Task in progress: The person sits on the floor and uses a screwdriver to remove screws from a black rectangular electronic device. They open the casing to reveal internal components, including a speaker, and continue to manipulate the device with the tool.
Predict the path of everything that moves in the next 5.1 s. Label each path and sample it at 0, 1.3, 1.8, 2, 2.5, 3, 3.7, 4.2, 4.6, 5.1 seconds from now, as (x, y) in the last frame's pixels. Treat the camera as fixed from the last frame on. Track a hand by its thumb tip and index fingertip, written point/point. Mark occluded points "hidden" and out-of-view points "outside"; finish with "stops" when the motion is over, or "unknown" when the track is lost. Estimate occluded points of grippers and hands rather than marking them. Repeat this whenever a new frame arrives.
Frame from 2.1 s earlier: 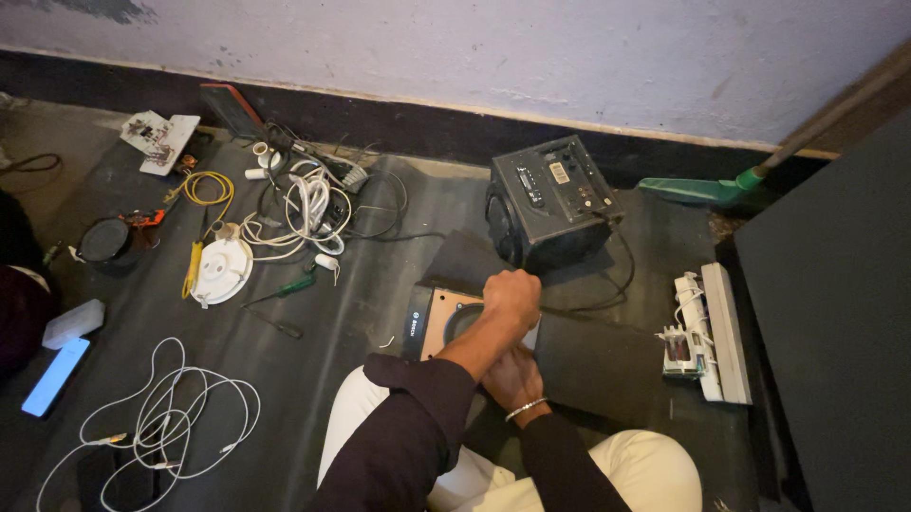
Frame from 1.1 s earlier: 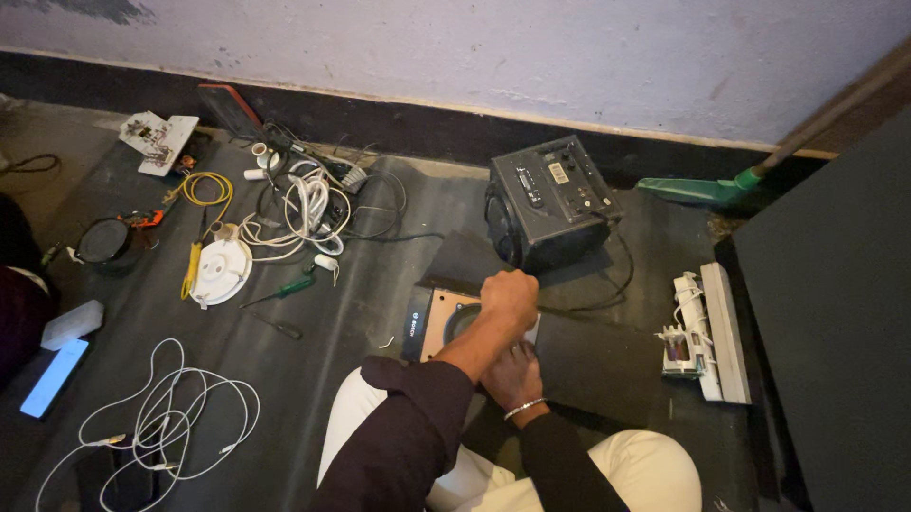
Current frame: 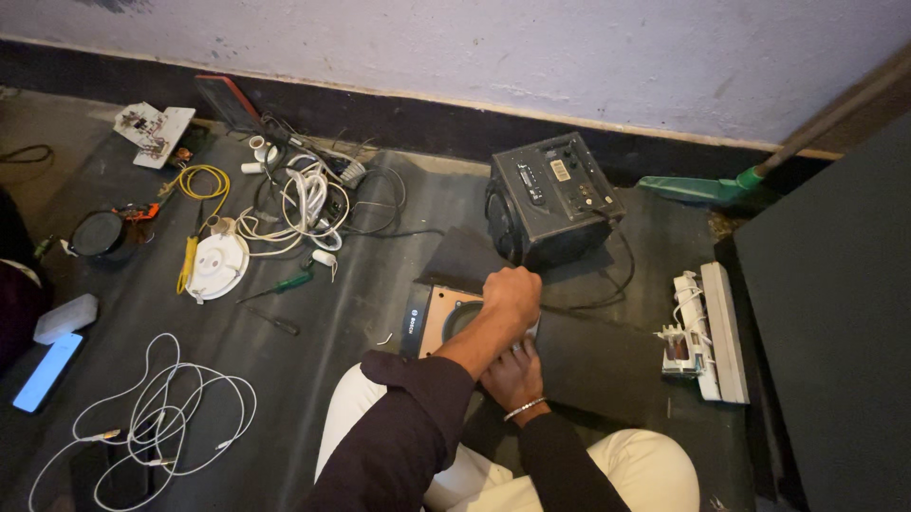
left hand: (525, 307)/(525, 297) (525, 306)/(527, 297) (523, 307)/(525, 297) (521, 306)/(522, 296) (518, 317)/(515, 299) (519, 315)/(513, 299) (509, 320)/(494, 306) (512, 333)/(502, 332) (513, 337)/(502, 342) (516, 341)/(504, 346)
right hand: (478, 357)/(484, 341) (473, 357)/(479, 341) (473, 356)/(479, 327) (475, 359)/(479, 330) (520, 355)/(524, 329) (514, 343)/(527, 321) stops

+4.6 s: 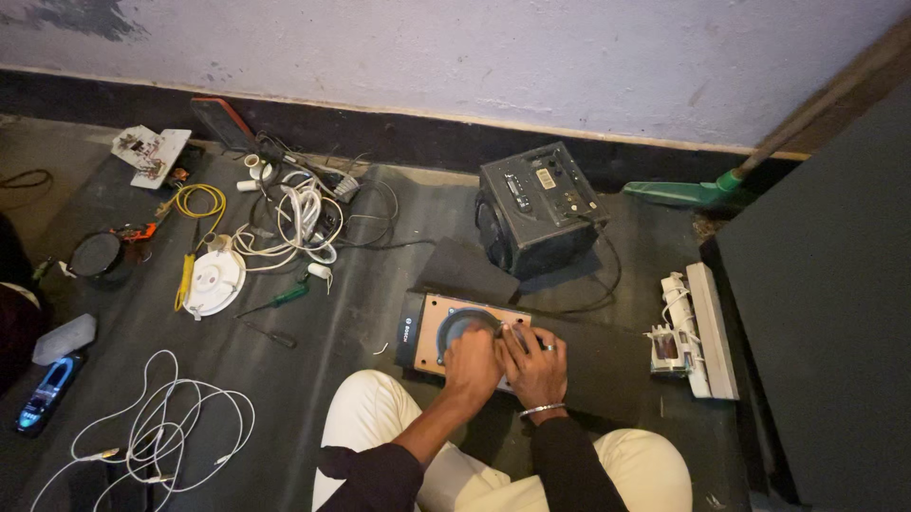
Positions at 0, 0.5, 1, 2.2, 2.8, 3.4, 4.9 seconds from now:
left hand: (498, 342)/(488, 347) (501, 346)/(491, 351) (496, 353)/(491, 336) (501, 318)/(488, 304) (486, 324)/(488, 319) stops

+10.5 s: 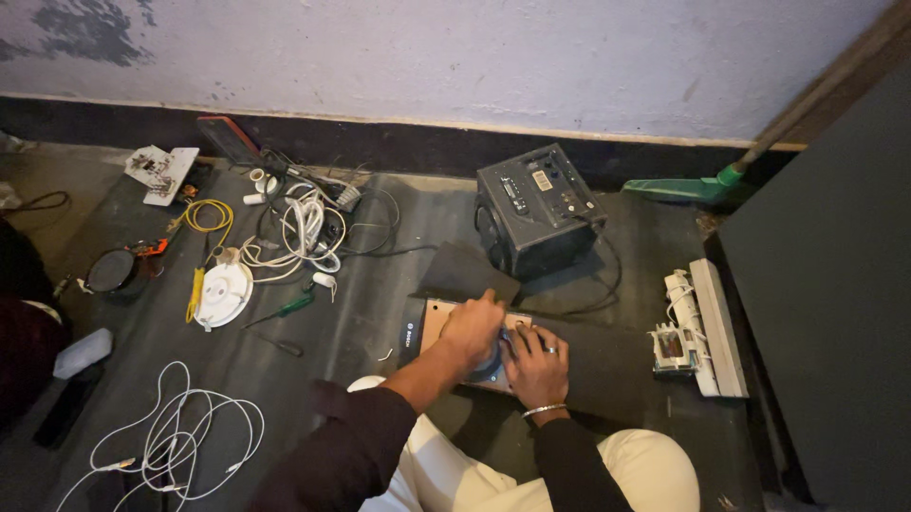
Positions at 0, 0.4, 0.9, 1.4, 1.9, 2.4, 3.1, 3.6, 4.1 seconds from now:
left hand: (485, 334)/(493, 314) (487, 334)/(489, 329) (484, 338)/(483, 336) (477, 334)/(489, 314) (491, 338)/(490, 334) stops

